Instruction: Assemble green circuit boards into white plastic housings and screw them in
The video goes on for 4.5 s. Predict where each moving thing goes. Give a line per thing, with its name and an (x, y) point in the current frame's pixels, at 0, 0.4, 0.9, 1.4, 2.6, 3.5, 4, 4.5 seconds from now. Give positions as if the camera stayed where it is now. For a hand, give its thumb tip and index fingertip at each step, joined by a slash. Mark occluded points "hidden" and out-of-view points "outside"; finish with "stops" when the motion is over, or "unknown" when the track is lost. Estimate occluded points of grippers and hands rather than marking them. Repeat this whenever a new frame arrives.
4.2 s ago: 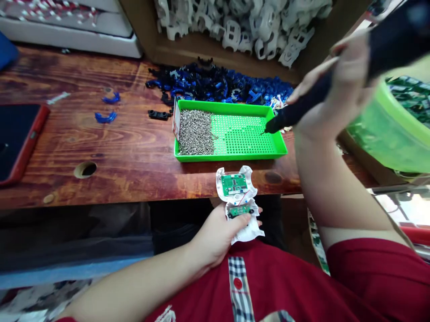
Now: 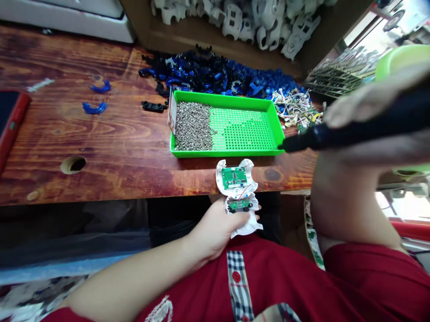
black electric screwdriver: (363, 127) (332, 42) (330, 41) (334, 87) (307, 93) (267, 27) (299, 73) hidden
right hand: (429, 50)/(396, 55) (319, 24)/(316, 40) (313, 25)/(311, 42) (397, 7)/(333, 38) (295, 71)/(277, 86) (240, 19)/(248, 36) (331, 2)/(302, 31) unknown

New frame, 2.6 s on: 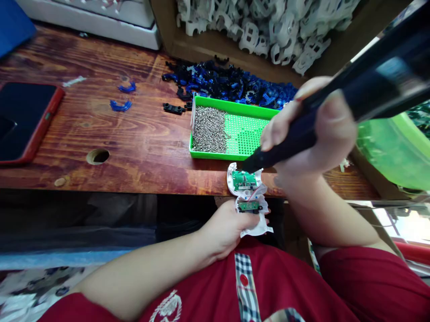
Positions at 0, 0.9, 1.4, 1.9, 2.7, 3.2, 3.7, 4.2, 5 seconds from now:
black electric screwdriver: (336, 107) (296, 50) (325, 87) (342, 182) (355, 164) (299, 49) (300, 50) (351, 182) (344, 207)
left hand: (268, 222)/(269, 207) (269, 221)/(267, 206) (267, 223)/(269, 208) (268, 220)/(269, 205) (267, 220)/(268, 206) (266, 217)/(265, 203) (265, 218)/(265, 204) (268, 219)/(269, 204) (275, 214)/(275, 195)
right hand: (329, 89)/(308, 99) (273, 40)/(276, 53) (357, 34)/(330, 55) unknown

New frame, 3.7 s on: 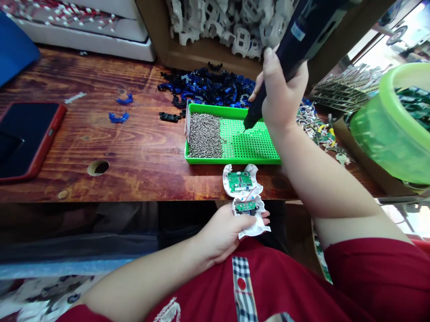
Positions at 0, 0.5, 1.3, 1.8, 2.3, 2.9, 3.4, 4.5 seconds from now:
black electric screwdriver: (288, 54) (345, 184) (339, 210) (376, 190) (417, 169) stops
white housing with two circuit boards: (245, 199) (245, 199) (247, 200) (255, 209) (264, 215) (272, 219) (274, 217) (278, 221)
left hand: (264, 222)/(264, 208) (266, 223)/(267, 208) (273, 219)/(272, 199) (272, 237)/(266, 215) (281, 244)/(274, 214) (278, 244)/(273, 210) (271, 246)/(276, 217) (268, 249)/(280, 235)

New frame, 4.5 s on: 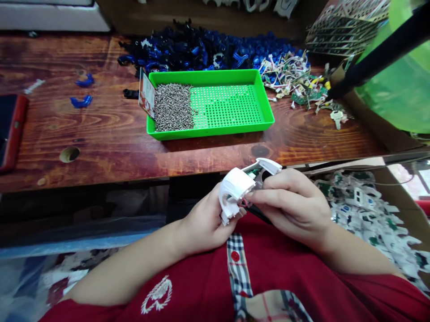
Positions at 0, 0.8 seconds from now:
left hand: (238, 215)/(248, 202) (234, 211)/(244, 193)
right hand: (258, 202)/(251, 200) (265, 207)/(266, 168)

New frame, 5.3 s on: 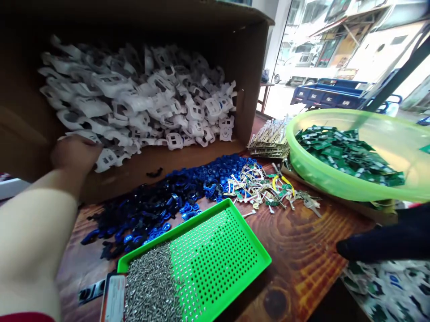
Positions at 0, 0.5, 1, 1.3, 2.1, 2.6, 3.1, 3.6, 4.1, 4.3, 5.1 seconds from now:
white plastic housing: hidden (83, 158) outside outside outside outside outside outside outside outside hidden
green rectangular circuit board: hidden hidden (283, 304) (286, 308) outside outside outside outside outside outside outside

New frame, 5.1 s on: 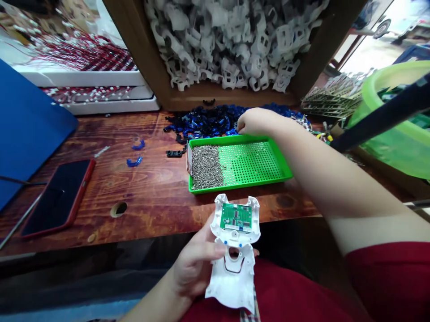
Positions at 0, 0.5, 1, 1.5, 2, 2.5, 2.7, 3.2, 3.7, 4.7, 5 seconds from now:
white plastic housing: (234, 249) (231, 243) (230, 233) (235, 231) (240, 231) (237, 233) (243, 233) (245, 177) (236, 163) stops
green rectangular circuit board: (236, 216) (229, 213) (221, 209) (226, 210) (229, 207) (230, 210) (236, 210) (238, 163) (233, 154) (239, 149) (239, 149)
small blue plastic insert: hidden hidden (249, 249) (244, 236) (243, 237) (238, 241) (242, 242) (243, 186) (235, 171) stops
left hand: (227, 253)/(237, 214) (230, 258)/(231, 217) (243, 262)/(218, 207) (254, 259)/(222, 210) (255, 259)/(233, 218) (251, 254)/(230, 214) (253, 257)/(235, 212) (257, 189)/(240, 167) (248, 166)/(244, 157) (247, 143)/(249, 136) (250, 140)/(250, 136)
right hand: (242, 132)/(239, 131) (234, 128)/(233, 127) (257, 263)/(256, 253) (250, 255)/(249, 246) (272, 231)/(265, 221) (263, 131)/(265, 127) (277, 125)/(282, 121) (257, 120)/(262, 117) (255, 120)/(258, 119) (284, 139)/(283, 137) (279, 144)/(278, 146)

